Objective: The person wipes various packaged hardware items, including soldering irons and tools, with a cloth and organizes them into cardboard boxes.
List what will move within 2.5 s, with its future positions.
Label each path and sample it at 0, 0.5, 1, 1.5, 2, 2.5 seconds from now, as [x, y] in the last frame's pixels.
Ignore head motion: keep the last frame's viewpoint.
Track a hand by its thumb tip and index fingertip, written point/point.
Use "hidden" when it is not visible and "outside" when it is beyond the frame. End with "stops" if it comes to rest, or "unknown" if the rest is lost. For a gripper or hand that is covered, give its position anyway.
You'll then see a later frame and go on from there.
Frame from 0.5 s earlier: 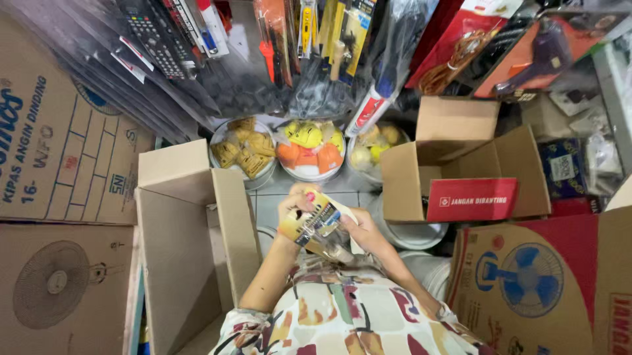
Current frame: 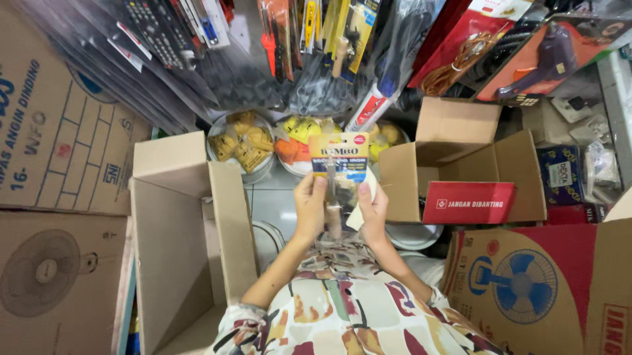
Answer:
Rambo tool blister pack: [339, 184] [253, 175] [339, 194] [297, 159] [319, 178] [255, 162]
pale yellow wiping cloth: [362, 202] [353, 206] [354, 183] [330, 194] [364, 155] [342, 209]
left hand: [321, 180]/[329, 178] [231, 157]/[241, 157] [318, 173]/[325, 160] [282, 161]/[303, 141] [302, 171]/[309, 159] [224, 166]/[246, 132]
right hand: [363, 186]/[353, 181] [353, 213]/[355, 209] [348, 201]/[354, 180] [333, 213]/[329, 195] [364, 171]/[372, 146] [348, 213]/[342, 204]

